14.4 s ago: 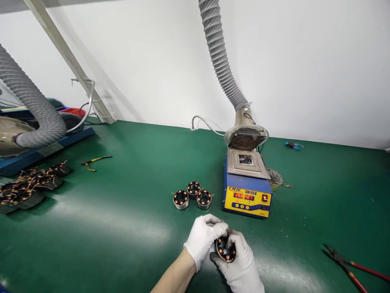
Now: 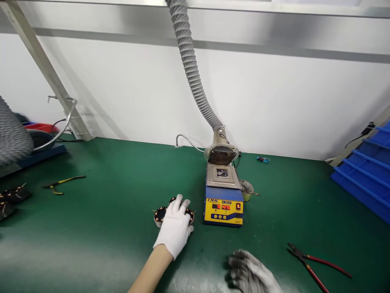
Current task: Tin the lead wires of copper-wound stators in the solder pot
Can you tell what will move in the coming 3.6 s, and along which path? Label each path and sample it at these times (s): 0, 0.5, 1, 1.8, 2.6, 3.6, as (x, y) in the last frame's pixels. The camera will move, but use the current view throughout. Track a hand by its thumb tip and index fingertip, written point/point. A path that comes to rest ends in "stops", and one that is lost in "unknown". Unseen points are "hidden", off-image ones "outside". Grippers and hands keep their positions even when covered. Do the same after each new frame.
copper-wound stator: (188, 216) (210, 250) (202, 257) (203, 253) (206, 252) (207, 251)
left hand: (193, 227)/(189, 223) (215, 267)/(216, 252) (208, 257)/(204, 253) (192, 224)/(197, 231) (192, 220)/(199, 227) (199, 233)/(201, 231)
right hand: (242, 252)/(233, 247) (215, 243)/(217, 245) (213, 244)/(203, 239) (208, 248)/(199, 241) (211, 239)/(197, 242) (211, 238)/(198, 246)

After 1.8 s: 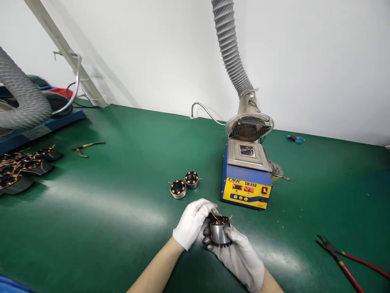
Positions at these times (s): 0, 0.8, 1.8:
left hand: (209, 202)/(214, 209) (210, 198)/(215, 205) (216, 211)/(218, 209)
right hand: (226, 228)/(215, 219) (230, 220)/(214, 219) (230, 218)/(215, 224)

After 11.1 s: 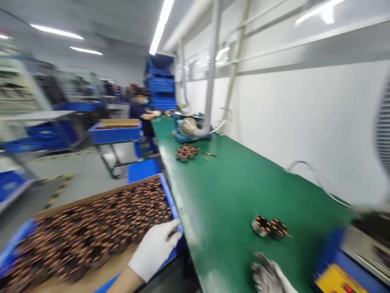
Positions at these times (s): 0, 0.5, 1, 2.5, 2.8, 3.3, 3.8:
copper-wound stator: (261, 226) (269, 246) outside outside outside outside outside
left hand: (175, 236)/(179, 224) (277, 264)/(268, 254) outside (313, 279)/(309, 278) outside outside outside/(306, 292)

